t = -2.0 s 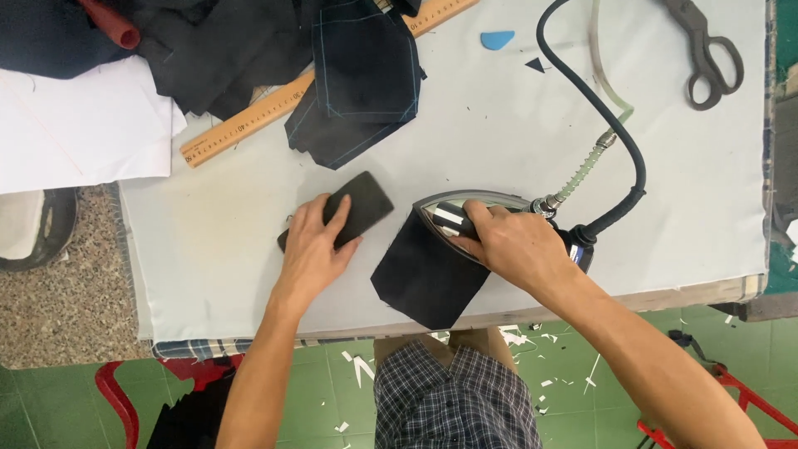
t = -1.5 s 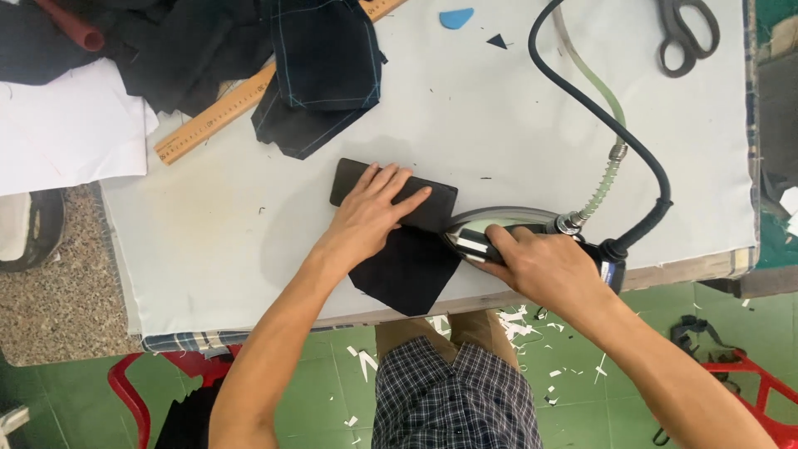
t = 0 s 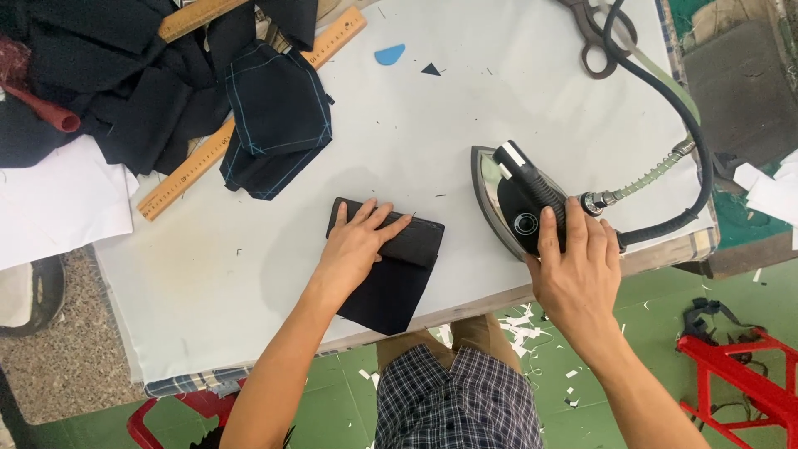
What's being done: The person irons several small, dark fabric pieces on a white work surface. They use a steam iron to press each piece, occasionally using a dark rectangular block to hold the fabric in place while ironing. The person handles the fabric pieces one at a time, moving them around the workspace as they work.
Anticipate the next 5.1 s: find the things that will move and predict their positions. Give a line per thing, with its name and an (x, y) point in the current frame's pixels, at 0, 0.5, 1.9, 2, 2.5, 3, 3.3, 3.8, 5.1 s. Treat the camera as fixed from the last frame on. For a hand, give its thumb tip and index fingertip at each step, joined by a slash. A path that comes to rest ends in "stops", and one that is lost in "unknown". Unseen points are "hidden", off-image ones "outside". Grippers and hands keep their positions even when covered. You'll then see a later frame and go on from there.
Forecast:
steam iron: (539, 210) (539, 210) (539, 210) (539, 210) (539, 210) (539, 210) (539, 210) (539, 210) (514, 226)
dark rectangular block: (385, 233) (386, 233) (379, 200) (376, 172) (377, 152) stops
left hand: (373, 257)/(409, 217) (373, 257)/(408, 218) (365, 227)/(399, 183) (365, 199)/(395, 154) (389, 256)/(390, 219) (376, 236)/(377, 233) (356, 253)/(367, 242) (419, 289)/(404, 252) (428, 289)/(414, 248)
right hand: (533, 251)/(546, 209) (531, 253)/(547, 210) (529, 251)/(547, 210) (529, 251)/(548, 210) (481, 238)/(490, 212) (414, 248)/(415, 244) (420, 261)/(410, 258) (480, 220)/(469, 205) (502, 241)/(506, 201)

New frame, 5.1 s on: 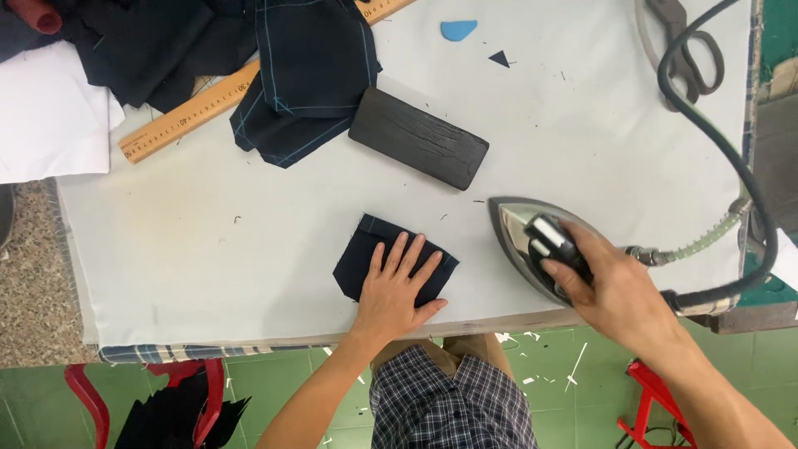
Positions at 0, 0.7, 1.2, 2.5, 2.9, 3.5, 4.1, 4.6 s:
steam iron: (569, 256) (526, 294) (519, 288) (498, 271) (493, 267) (494, 270) (514, 284) (497, 271)
left hand: (447, 300)/(439, 252) (444, 294)/(439, 250) (436, 290)/(430, 246) (417, 278)/(411, 237) (401, 269)/(380, 228) (358, 246)/(358, 246) (420, 289)/(411, 243) (418, 283)/(411, 241)
right hand: (551, 269)/(559, 225) (490, 324)/(507, 278) (485, 319)/(502, 272) (464, 305)/(484, 264) (457, 300)/(480, 261) (457, 299)/(479, 263) (479, 313)/(498, 273) (462, 302)/(482, 260)

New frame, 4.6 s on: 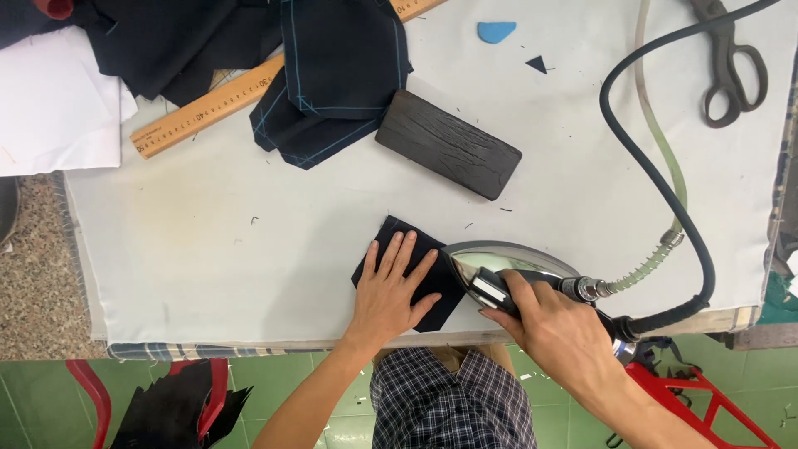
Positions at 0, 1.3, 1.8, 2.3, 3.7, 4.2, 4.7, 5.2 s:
steam iron: (530, 289) (521, 284) (519, 284) (501, 273) (468, 248) (459, 262) (458, 265) (456, 273)
dark rectangular block: (449, 145) (449, 145) (449, 145) (449, 145) (463, 148) (269, 166) (235, 272) (234, 275)
left hand: (441, 292)/(435, 250) (433, 279)/(424, 234) (422, 277)/(412, 233) (415, 274)/(401, 231) (427, 166)/(480, 128) (295, 219)/(258, 174) (274, 270)/(232, 247) (273, 268)/(232, 249)
right hand: (489, 317)/(511, 275) (484, 315)/(501, 267) (484, 315)/(502, 268) (466, 302)/(487, 256) (420, 255)/(444, 226) (414, 266)/(430, 218) (422, 262)/(447, 241) (408, 271)/(445, 249)

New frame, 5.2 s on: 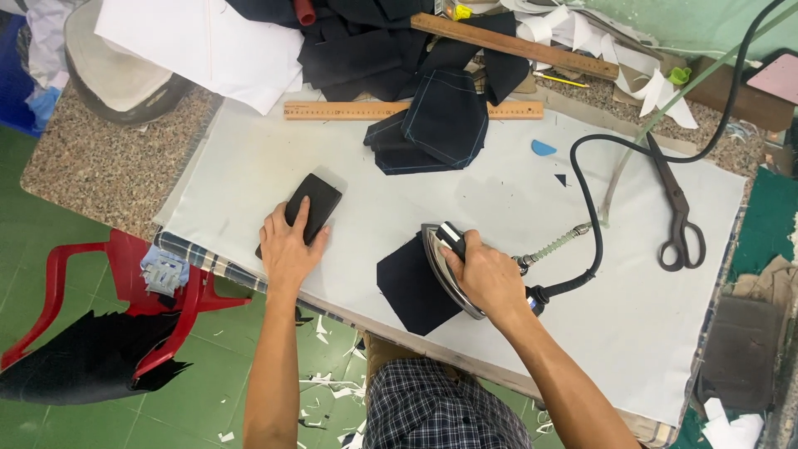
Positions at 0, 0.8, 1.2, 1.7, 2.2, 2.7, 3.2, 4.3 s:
steam iron: (471, 271) (478, 264) (480, 264) (474, 266) (471, 269) (472, 267) (473, 268) (489, 275)
dark rectangular block: (299, 218) (303, 216) (324, 184) (333, 181) (332, 181) (331, 182) (334, 182) (389, 209)
left hand: (327, 228)/(307, 201) (326, 227)/(309, 199) (340, 204)/(337, 170) (347, 201)/(351, 168) (346, 200)/(349, 168) (346, 201)/(348, 169) (348, 203)/(349, 171) (393, 235)/(419, 208)
right hand: (442, 252)/(468, 254) (443, 257)/(470, 249) (446, 259)/(469, 249) (442, 257)/(461, 250) (443, 262)/(457, 244) (444, 262)/(457, 246) (442, 261)/(457, 243) (461, 272)/(472, 254)

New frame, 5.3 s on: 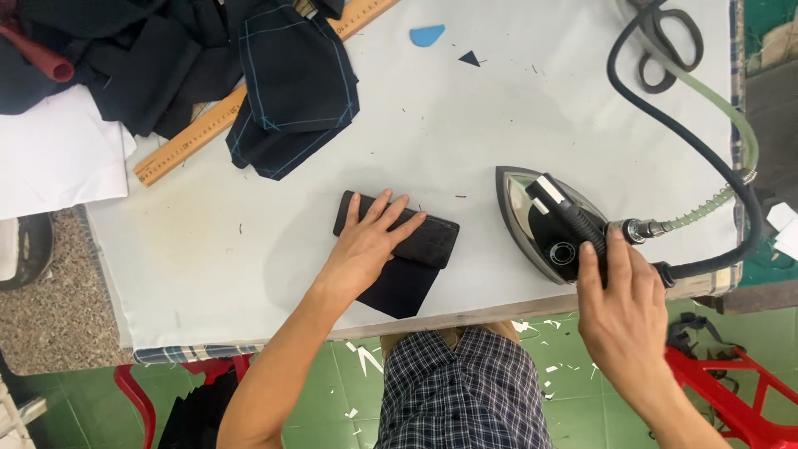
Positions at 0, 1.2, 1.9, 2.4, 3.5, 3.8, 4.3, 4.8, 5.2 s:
dark rectangular block: (397, 229) (396, 229) (396, 229) (401, 200) (407, 155) (407, 155) (407, 155) (406, 160) (404, 144)
dark fabric pocket piece: (397, 268) (397, 268) (397, 268) (397, 268) (318, 242) (234, 235) stops
dark fabric pocket piece with blue chalk lines: (297, 69) (297, 69) (297, 69) (297, 69) (297, 69) (297, 69) (288, 41) (375, 236) (371, 276)
left hand: (375, 247)/(422, 213) (378, 256)/(419, 216) (379, 256)/(419, 217) (382, 225)/(426, 182) (290, 244)/(276, 236) (239, 180)/(232, 170) (247, 56)/(260, 48) (347, 262)/(346, 250) (356, 323)/(349, 323)
right hand: (598, 279)/(593, 247) (541, 212)/(572, 183) (543, 213)/(574, 184) (545, 215)/(574, 183) (554, 189)/(598, 168) (550, 178)/(594, 157) (552, 156)/(593, 145) (445, 209)/(435, 184) (438, 235)/(432, 223)

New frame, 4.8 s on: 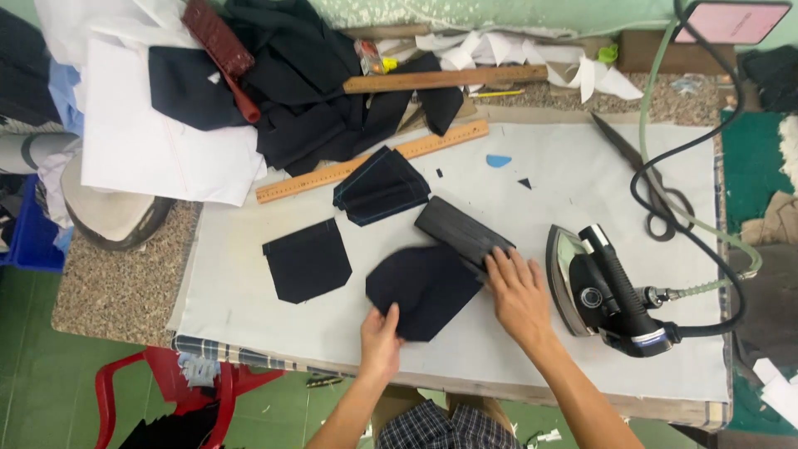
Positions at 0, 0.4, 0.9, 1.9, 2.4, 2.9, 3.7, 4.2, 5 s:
steam iron: (601, 287) (601, 287) (601, 287) (578, 295) (538, 337) (524, 328) (515, 316) (509, 312) (498, 300)
dark fabric pocket piece with blue chalk lines: (421, 291) (405, 327) (409, 330) (409, 318) (408, 320) (407, 320) (408, 318) stops
left hand: (399, 302)/(397, 294) (385, 361)/(377, 362) (435, 298)/(430, 294) (452, 341)/(447, 304) (450, 349)/(452, 306) (455, 347)/(455, 302) (448, 340)/(449, 298) (448, 336)/(451, 295) (436, 325)/(438, 287)
right hand: (488, 281)/(486, 258) (476, 303)/(473, 291) (444, 309)/(453, 298) (574, 290)/(603, 277) (519, 373)/(540, 340) (500, 369)/(518, 332) (487, 357)/(507, 324) (483, 355)/(503, 322) (474, 343)/(494, 312)

